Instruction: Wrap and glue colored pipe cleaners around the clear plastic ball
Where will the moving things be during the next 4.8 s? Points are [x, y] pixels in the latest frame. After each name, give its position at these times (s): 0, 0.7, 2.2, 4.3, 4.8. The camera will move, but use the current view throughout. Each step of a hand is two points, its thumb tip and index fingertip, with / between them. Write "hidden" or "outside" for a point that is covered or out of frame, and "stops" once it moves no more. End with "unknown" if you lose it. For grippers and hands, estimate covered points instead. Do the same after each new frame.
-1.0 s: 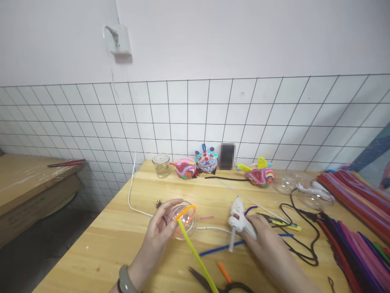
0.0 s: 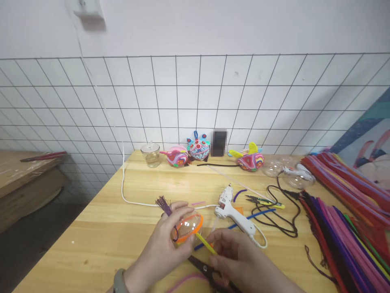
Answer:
clear plastic ball with orange band: [188, 229] [195, 238] [199, 242] [202, 242] [205, 242]
yellow pipe cleaner: [210, 248] [206, 242] [206, 245] [210, 224] [211, 223]
left hand: [188, 237]/[196, 212] [194, 242]/[199, 218] [197, 244]/[200, 220] [183, 219]/[201, 211] [196, 243]/[202, 211]
right hand: [204, 261]/[204, 254] [210, 232]/[216, 244] [211, 235]/[218, 245] [212, 222]/[203, 246] [213, 220]/[207, 244]

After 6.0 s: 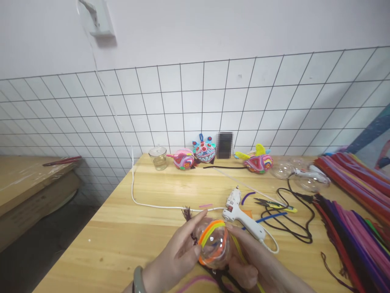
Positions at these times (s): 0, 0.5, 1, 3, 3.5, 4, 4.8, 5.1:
clear plastic ball with orange band: [213, 243] [214, 247] [214, 251] [214, 243] [217, 241] [208, 252] stops
yellow pipe cleaner: [219, 225] [219, 232] [220, 242] [219, 223] [218, 223] [211, 257] [230, 258] [230, 258]
left hand: [203, 245]/[210, 211] [202, 257]/[205, 216] [204, 271]/[206, 221] [204, 243]/[206, 210] [204, 247]/[206, 207] [203, 246]/[204, 212] [219, 270]/[223, 230] [219, 265]/[222, 229]
right hand: [221, 230]/[219, 254] [223, 221]/[221, 257] [225, 228]/[214, 243] unknown

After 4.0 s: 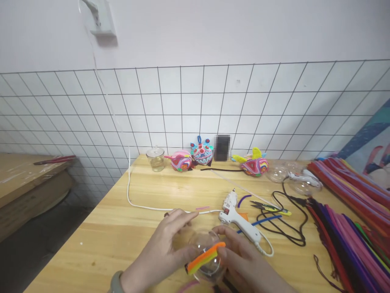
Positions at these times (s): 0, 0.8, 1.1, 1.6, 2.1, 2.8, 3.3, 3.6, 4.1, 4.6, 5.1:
clear plastic ball with orange band: [205, 256] [205, 254] [205, 255] [190, 229] [174, 212] [185, 221] [189, 224] [190, 225] [190, 225] [191, 226] [202, 239]
yellow pipe cleaner: [207, 260] [226, 261] [226, 261] [201, 197] [172, 186] [178, 194] [182, 197] [183, 197] [184, 198] [186, 197] [225, 203]
left hand: [200, 249]/[201, 214] [215, 273]/[220, 233] [215, 269]/[218, 231] [184, 218]/[192, 208] [167, 203]/[177, 198] [179, 209]/[188, 209] [183, 212]/[193, 213] [184, 213]/[192, 215] [183, 213]/[193, 214] [185, 212]/[194, 210] [202, 240]/[201, 210]
right hand: [215, 246]/[210, 240] [210, 262]/[201, 241] [208, 259]/[200, 241] [257, 198]/[237, 203] [234, 219]/[231, 217] [213, 264]/[193, 250] [213, 261]/[191, 246] [215, 261]/[193, 247] [209, 265]/[194, 245] unknown

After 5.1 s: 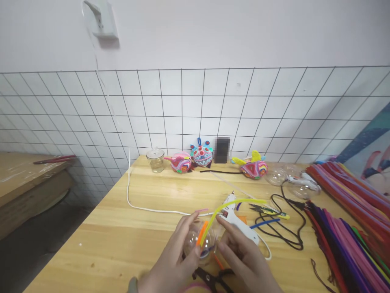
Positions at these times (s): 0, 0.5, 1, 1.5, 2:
clear plastic ball with orange band: [200, 243] [204, 254] [201, 248] [201, 246] [196, 235]
yellow pipe cleaner: [224, 207] [244, 244] [242, 235] [236, 258] [232, 257]
left hand: [201, 244]/[200, 213] [207, 262]/[211, 227] [203, 263]/[210, 226] [202, 258]/[210, 226] [194, 251]/[200, 218]
right hand: [218, 241]/[213, 219] [220, 248]/[217, 252] [231, 238]/[222, 231] [222, 257]/[215, 255] [237, 225]/[234, 213]

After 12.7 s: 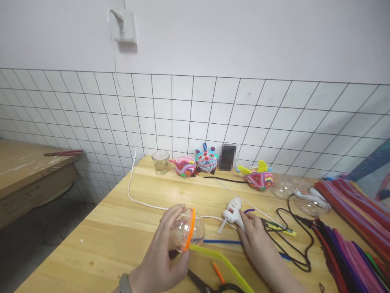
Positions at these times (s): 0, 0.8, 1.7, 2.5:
clear plastic ball with orange band: [188, 230] [202, 250] [205, 261] [207, 261]
yellow pipe cleaner: [222, 258] [233, 272] [247, 254] [247, 255]
left hand: [187, 245]/[182, 210] [198, 267]/[205, 225] [203, 278]/[209, 231] [210, 276]/[214, 236]
right hand: [241, 226]/[237, 213] [227, 272]/[223, 266] [227, 250]/[227, 258] [227, 248]/[225, 252]

